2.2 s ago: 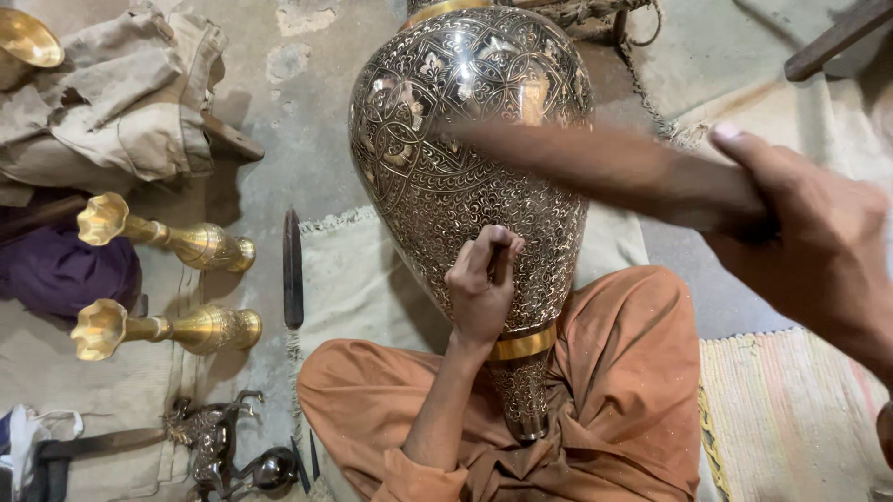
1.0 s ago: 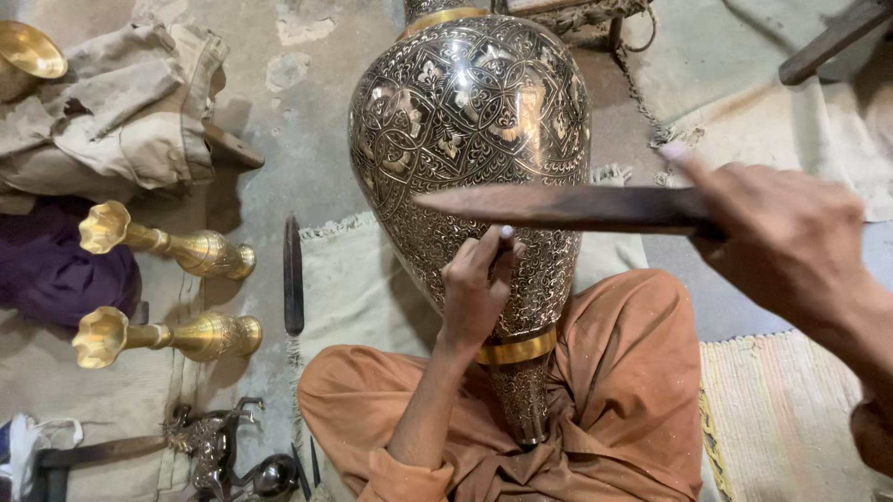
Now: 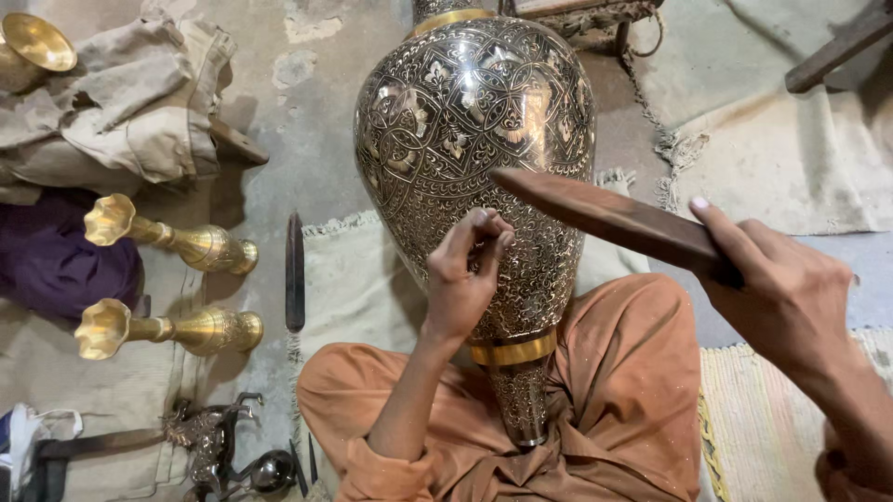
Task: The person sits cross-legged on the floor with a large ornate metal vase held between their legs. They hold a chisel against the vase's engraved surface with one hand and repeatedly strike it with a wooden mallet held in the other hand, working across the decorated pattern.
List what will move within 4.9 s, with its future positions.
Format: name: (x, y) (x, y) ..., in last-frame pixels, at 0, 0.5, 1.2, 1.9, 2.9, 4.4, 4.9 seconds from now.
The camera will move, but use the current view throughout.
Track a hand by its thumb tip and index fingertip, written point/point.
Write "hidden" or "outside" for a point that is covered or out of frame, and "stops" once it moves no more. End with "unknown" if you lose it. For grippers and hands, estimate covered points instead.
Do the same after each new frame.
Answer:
wooden mallet stick: (621, 223) (659, 244) (657, 239) (636, 222) (499, 224) (684, 268) (695, 290)
small metal chisel: (481, 240) (509, 230) (524, 227) (479, 236) (474, 270) (486, 274) (527, 270)
left hand: (508, 234)/(501, 210) (524, 244)/(528, 211) (521, 246)/(540, 209) (504, 240)/(496, 212) (492, 252)/(478, 237) (514, 276)/(502, 262) (522, 276)/(532, 248)
right hand: (707, 263)/(701, 205) (679, 298)/(719, 253) (696, 293)/(724, 246) (725, 239)/(714, 205) (637, 194)/(616, 134) (669, 349)/(695, 321) (729, 352)/(762, 310)

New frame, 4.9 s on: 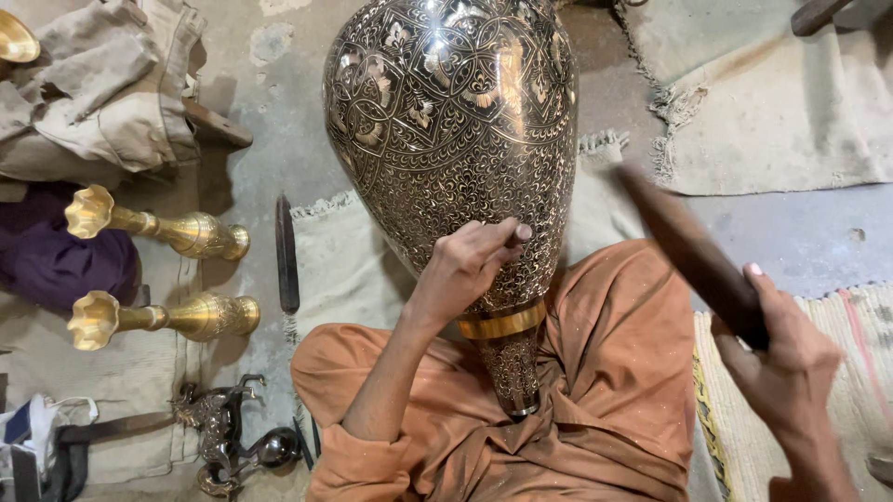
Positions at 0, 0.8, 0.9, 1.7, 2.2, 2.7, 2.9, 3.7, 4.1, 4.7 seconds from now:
wooden mallet stick: (691, 254) (643, 229) (656, 227) (632, 232) (651, 246) (791, 233) (656, 229) (670, 255) (627, 237) (637, 226)
small metal chisel: (515, 241) (479, 246) (459, 248) (490, 233) (529, 236) (533, 230) (535, 231) (532, 230) (537, 230) (537, 221)
left hand: (510, 248)/(518, 218) (503, 239)/(501, 225) (488, 236)/(478, 230) (505, 243)/(501, 212) (521, 244)/(545, 218) (521, 242)/(543, 219) (520, 245)/(543, 219) (523, 245)/(546, 219) (524, 246)/(540, 221) (520, 233)/(548, 205)
right hand: (725, 315)/(758, 271) (709, 289)/(723, 233) (715, 297)/(740, 235) (721, 278)/(754, 230) (692, 304)/(738, 270) (676, 278)/(744, 257) (671, 283)/(732, 250) (649, 286)/(693, 243) (664, 295)/(690, 247) (664, 280)/(711, 236)

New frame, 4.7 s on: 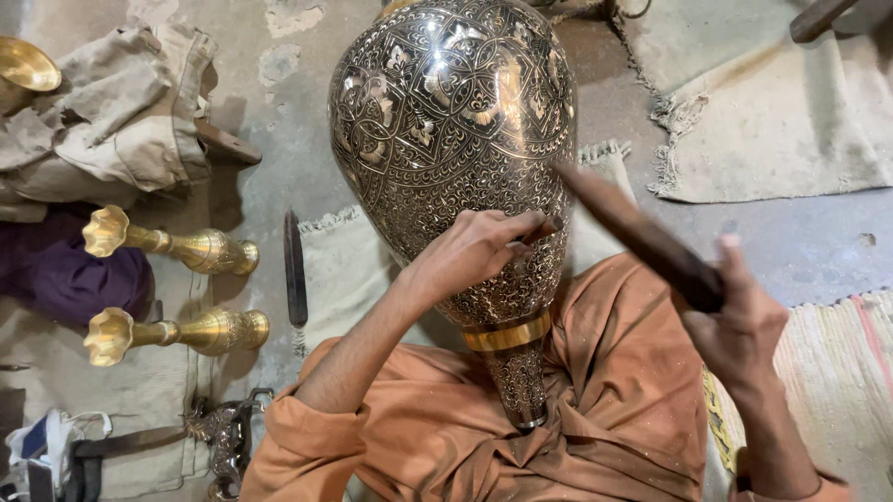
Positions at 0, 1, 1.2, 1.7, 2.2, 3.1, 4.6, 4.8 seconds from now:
wooden mallet stick: (642, 234) (669, 224) (617, 236) (792, 232) (674, 226) (796, 227) (669, 245) (655, 238)
small metal chisel: (540, 231) (536, 234) (541, 232) (542, 231) (547, 230) (555, 233) (511, 213) (513, 216)
left hand: (524, 244)/(551, 216) (529, 256)/(551, 222) (527, 256)/(545, 226) (527, 251)/(553, 221) (523, 247)/(554, 218) (523, 243)/(572, 221) (528, 235)/(525, 195) (528, 233)/(524, 194)
right hand: (671, 288)/(716, 244) (670, 274)/(741, 233) (657, 294)/(675, 248) (674, 273)/(741, 245) (672, 274)/(743, 237) (670, 267)/(720, 257) (668, 309)/(698, 269) (674, 298)/(702, 254)

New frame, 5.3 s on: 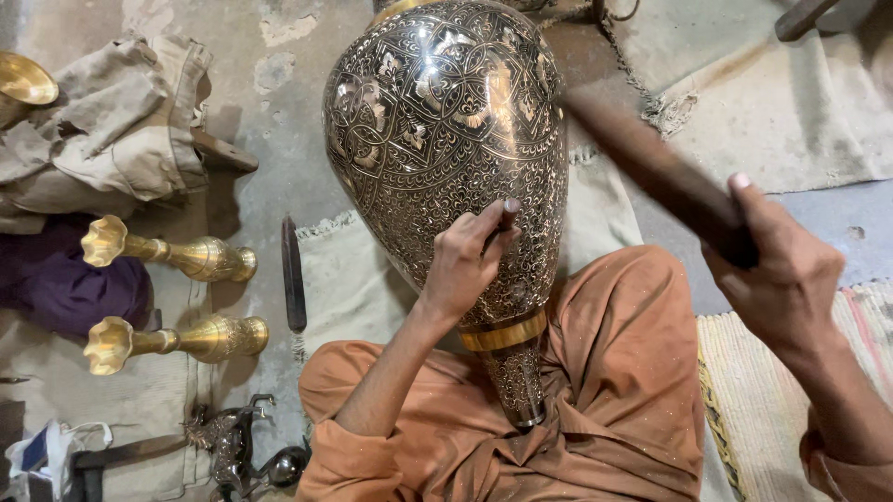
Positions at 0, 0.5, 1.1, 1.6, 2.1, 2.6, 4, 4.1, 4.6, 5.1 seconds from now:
wooden mallet stick: (660, 179) (576, 200) (577, 197) (697, 124) (712, 133) (631, 189) (658, 229) (643, 242) (593, 247) (552, 270)
small metal chisel: (504, 220) (503, 222) (506, 221) (514, 219) (520, 216) (522, 217) (468, 243) (482, 252) (502, 266) (494, 273)
left hand: (511, 234)/(504, 199) (513, 231)/(510, 209) (513, 231)/(515, 212) (512, 234)/(516, 201) (514, 233)/(525, 198) (516, 234)/(531, 198) (497, 247)/(487, 240) (510, 253)/(503, 247) (513, 264)/(513, 258) (502, 260)/(511, 260)
right hand: (698, 238)/(729, 186) (683, 229)/(654, 189) (674, 226)/(668, 185) (667, 222)/(708, 187) (676, 215)/(732, 174) (673, 226)/(704, 177) (664, 292)/(691, 256) (674, 290)/(693, 250) (705, 265)/(680, 227) (663, 265)/(686, 211)

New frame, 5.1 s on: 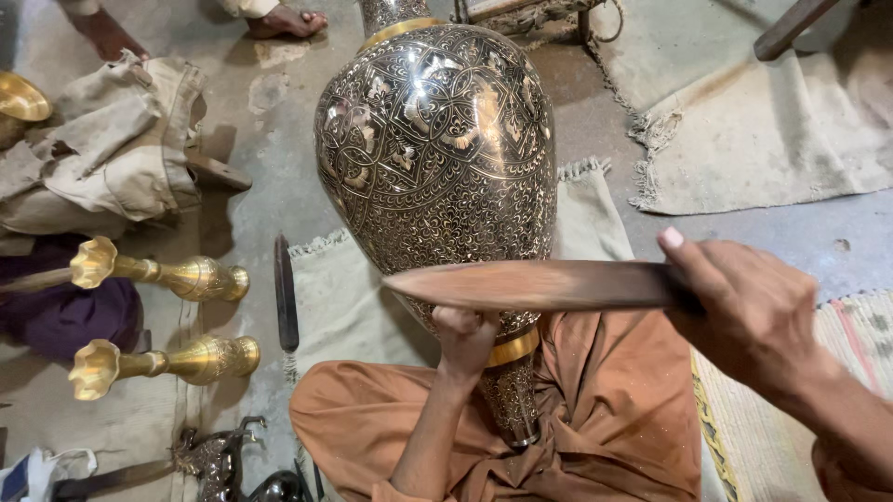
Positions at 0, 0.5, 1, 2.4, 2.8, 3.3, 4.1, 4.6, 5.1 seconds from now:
wooden mallet stick: (544, 286) (541, 261) (533, 259) (564, 260) (531, 273) (541, 262) (542, 266) (550, 256) (562, 269)
small metal chisel: (487, 289) (479, 296) (482, 294) (473, 297) (474, 306) (476, 296) (475, 301) (477, 288) (475, 290)
left hand: (495, 276)/(504, 276) (497, 277)/(490, 274) (498, 276)/(492, 273) (490, 274)/(483, 276) (490, 283)/(486, 278) (489, 274)/(492, 271) stops
right hand: (653, 280)/(674, 227) (650, 267)/(635, 224) (648, 261)/(620, 225) (685, 253)/(644, 226) (648, 261)/(663, 216) (659, 259)/(612, 230) (651, 257)/(660, 205) (664, 264)/(625, 226) (661, 280)/(647, 238)

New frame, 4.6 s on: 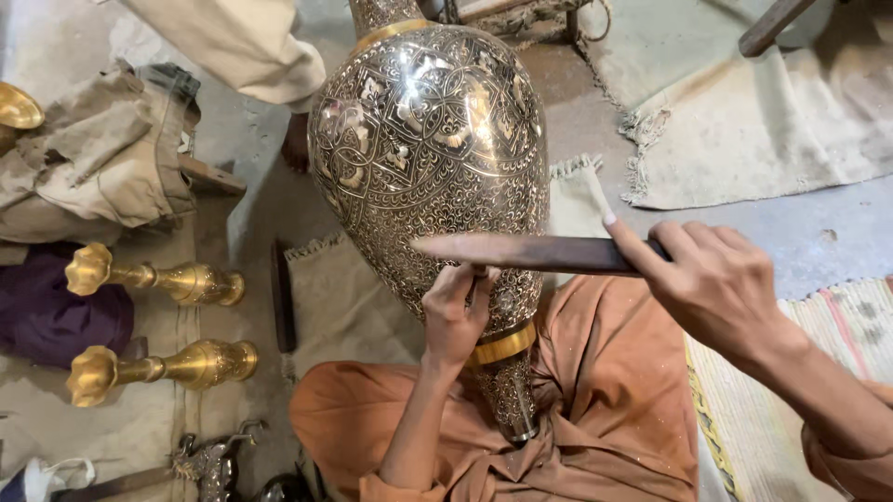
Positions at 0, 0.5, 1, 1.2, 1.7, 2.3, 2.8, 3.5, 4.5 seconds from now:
wooden mallet stick: (544, 252) (557, 265) (564, 261) (570, 252) (610, 273) (616, 242) (549, 267) (630, 213) (560, 255)
small metal chisel: (473, 286) (472, 288) (469, 290) (469, 283) (453, 293) (479, 284) (476, 297) (483, 280) (494, 274)
left hand: (488, 276)/(488, 267) (488, 277)/(490, 264) (492, 274)/(482, 270) (487, 277)/(478, 270) (476, 278)/(465, 269) (500, 275)/(489, 267) (488, 279)/(491, 266) (500, 274)/(493, 263) (498, 272)/(502, 264)
right hand: (656, 257)/(617, 221) (654, 273)/(639, 232) (696, 266)/(673, 224) (668, 270)/(660, 211) (642, 339)/(658, 292) (641, 330)/(652, 256) (655, 274)/(667, 223) (634, 268)/(652, 212) (655, 270)/(634, 230)

